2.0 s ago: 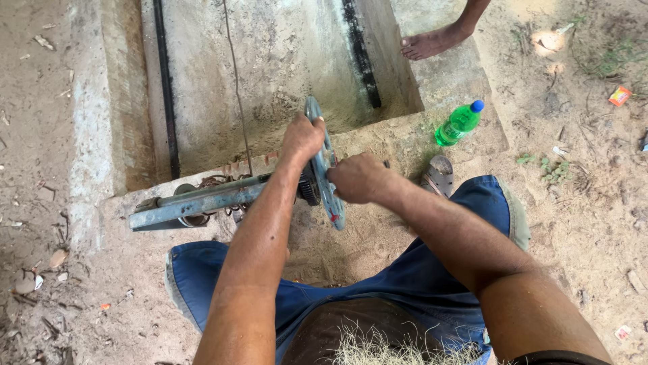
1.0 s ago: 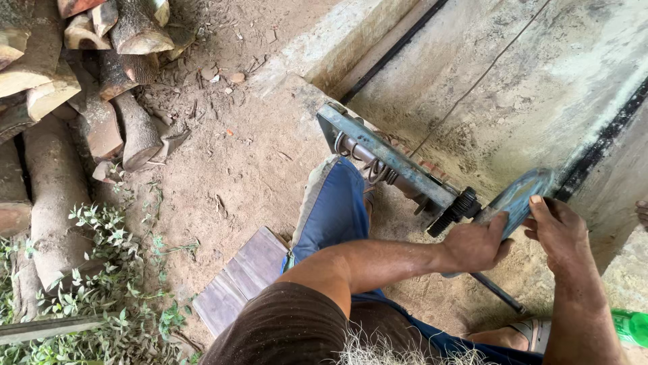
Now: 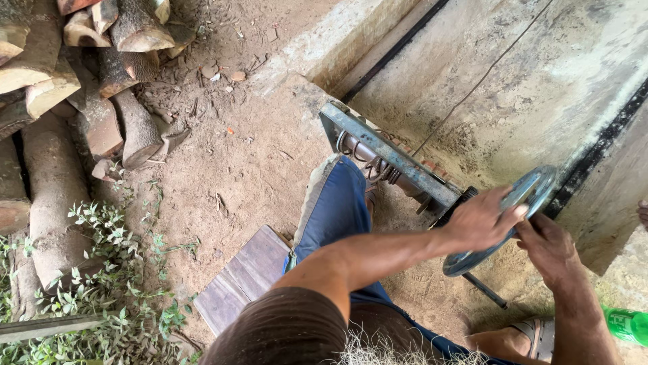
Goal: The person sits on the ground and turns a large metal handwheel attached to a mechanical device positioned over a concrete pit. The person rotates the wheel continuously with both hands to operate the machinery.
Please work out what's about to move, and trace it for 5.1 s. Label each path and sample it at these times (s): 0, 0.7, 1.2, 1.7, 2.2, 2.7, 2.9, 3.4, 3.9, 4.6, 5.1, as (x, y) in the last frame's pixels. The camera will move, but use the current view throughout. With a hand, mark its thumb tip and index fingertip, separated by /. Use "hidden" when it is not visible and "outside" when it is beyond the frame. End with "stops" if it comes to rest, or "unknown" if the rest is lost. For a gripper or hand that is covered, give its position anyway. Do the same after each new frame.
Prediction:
blue metal handwheel: (501, 223) (480, 221) (498, 203) (502, 199) (505, 200) (506, 198) (508, 200) (512, 205) (483, 232) (480, 214) (480, 211)
left hand: (518, 212)/(506, 186) (524, 201)/(504, 190) (507, 212)/(493, 201) (508, 212)/(492, 195) (507, 215)/(492, 202) (511, 217)/(495, 204) (514, 218)/(498, 201) (513, 194)/(494, 194) (539, 184)/(509, 186) (513, 180)/(492, 171) (489, 196)/(479, 193)
right hand: (519, 216)/(521, 215) (518, 224)/(516, 218) (545, 172)/(545, 177) (515, 179)/(513, 183) (515, 183)/(515, 189) (518, 184)/(520, 189) (522, 186)/(523, 190) (528, 197)/(527, 204) (488, 230)/(491, 228) (483, 230)/(481, 224) (508, 192)/(499, 199)

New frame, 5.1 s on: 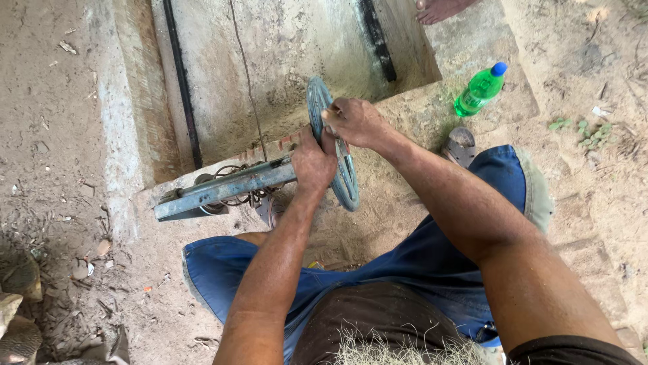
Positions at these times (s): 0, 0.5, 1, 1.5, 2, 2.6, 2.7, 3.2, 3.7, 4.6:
blue metal handwheel: (333, 144) (333, 145) (332, 146) (330, 144) (330, 144) (331, 143) (331, 142) (332, 142) (337, 134) (339, 129)
left hand: (323, 129)/(319, 133) (338, 158)/(316, 146) (344, 180)/(321, 164) (346, 192)/(325, 174) (298, 106)/(299, 113) (320, 107)/(304, 112) (321, 113)/(305, 117) (331, 141)/(316, 142) (352, 177)/(330, 167) (357, 193)/(354, 183)
right hand: (327, 114)/(333, 120) (311, 130)/(325, 126) (317, 153)/(328, 146) (317, 164)/(333, 146) (318, 164)/(331, 149) (327, 176)/(338, 159) (332, 182)/(344, 167) (339, 111)/(345, 115) (315, 116)/(328, 84) (354, 113)/(357, 87)

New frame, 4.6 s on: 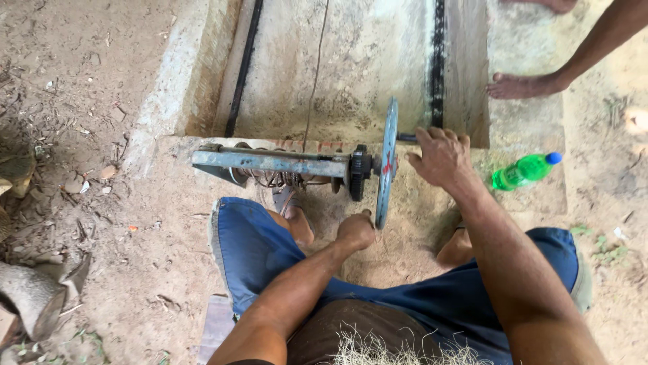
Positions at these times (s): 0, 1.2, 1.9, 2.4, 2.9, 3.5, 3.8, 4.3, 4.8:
blue metal handwheel: (387, 164) (381, 164) (382, 162) (390, 159) (398, 157) (394, 161) (401, 162) (424, 146) (424, 154)
left hand: (369, 227)/(369, 217) (401, 103)/(389, 125) (395, 165)/(379, 156) (400, 212)/(389, 207) (383, 209)/(381, 204) (398, 107)/(386, 104) (417, 109)/(417, 113) (451, 151)/(444, 133) (446, 179)/(445, 160)
right hand: (408, 156)/(418, 136) (410, 194)/(410, 191) (405, 188)/(408, 192) (393, 113)/(413, 108) (399, 133)/(410, 134) (391, 169)/(397, 170) (391, 185)/(402, 180) (433, 213)/(433, 199) (484, 93)/(487, 90)

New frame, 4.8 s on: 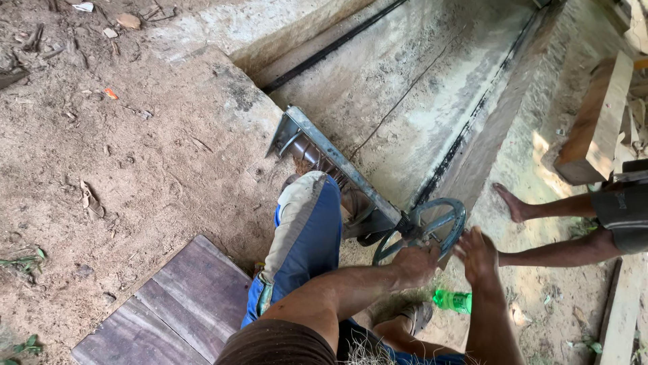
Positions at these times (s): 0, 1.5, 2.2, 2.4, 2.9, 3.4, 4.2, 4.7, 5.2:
blue metal handwheel: (419, 238) (398, 227) (398, 221) (397, 221) (407, 222) (412, 221) (429, 226) (411, 225) (416, 225)
left hand: (426, 265)/(430, 252) (433, 198)/(416, 190) (428, 212)/(413, 199) (424, 218)/(411, 201) (411, 240)/(404, 218) (408, 254)/(406, 231) (414, 209)/(404, 212) (448, 205)/(426, 196) (434, 229)/(422, 216)
right hand: (475, 227)/(469, 226) (385, 238)/(388, 240) (358, 250)/(359, 247) (353, 252)/(354, 251) (423, 252)/(414, 246) (424, 204)/(427, 213) (413, 246)/(423, 246) (385, 259)/(397, 247) (381, 274)/(373, 261)

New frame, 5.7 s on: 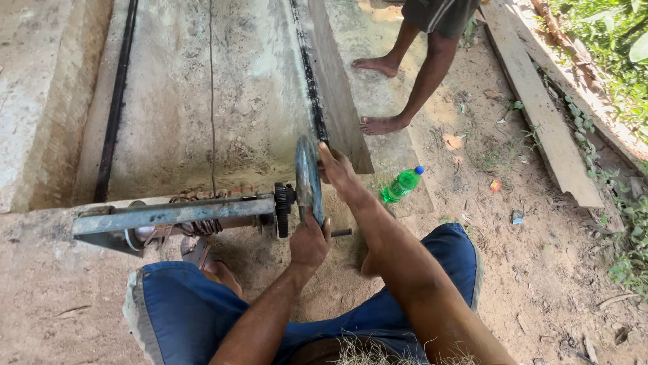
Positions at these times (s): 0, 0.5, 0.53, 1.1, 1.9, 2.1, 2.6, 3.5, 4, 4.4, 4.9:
left hand: (329, 221)/(308, 205) (325, 250)/(307, 230) (324, 251)/(306, 230) (293, 219)/(296, 227) (317, 156)/(301, 170) (316, 164)/(304, 173) (318, 189)/(302, 190) (325, 244)/(313, 230) (301, 248)/(296, 248) (291, 164)/(290, 172) (312, 167)/(294, 165)
right hand: (322, 145)/(321, 151) (304, 178)/(312, 180) (305, 180)/(313, 181) (309, 210)/(315, 204) (300, 242)/(304, 249) (299, 248)/(301, 253) (323, 242)/(316, 236) (308, 187)/(313, 182) (307, 206)/(312, 202) (299, 222)/(310, 212) (299, 238)/(309, 224)

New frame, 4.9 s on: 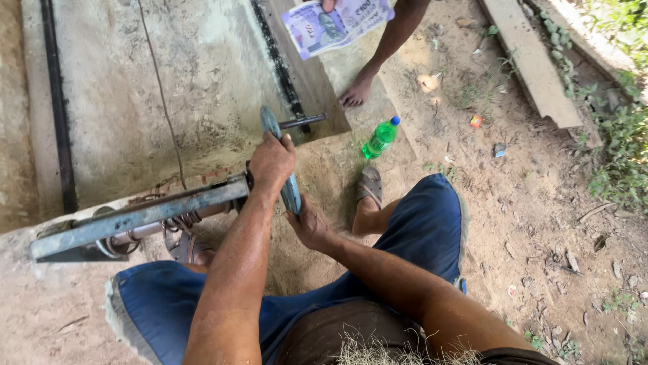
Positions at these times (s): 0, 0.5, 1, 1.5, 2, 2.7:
blue metal handwheel: (282, 164) (278, 173) (273, 164) (273, 164) (272, 164) (260, 183)
purple banknotes: (337, 22) (337, 22) (363, 92) (377, 118) (411, 131) (462, 209)
left hand: (285, 138)/(267, 139) (285, 151)/(266, 151) (294, 180)/(272, 171) (302, 212)/(283, 205) (275, 218)/(267, 207) (272, 159)/(257, 169)
right hand: (286, 213)/(295, 197) (314, 175)/(307, 168) (368, 94)/(360, 90) (381, 120)/(378, 101) (410, 124)/(409, 116) (451, 217)/(444, 196)

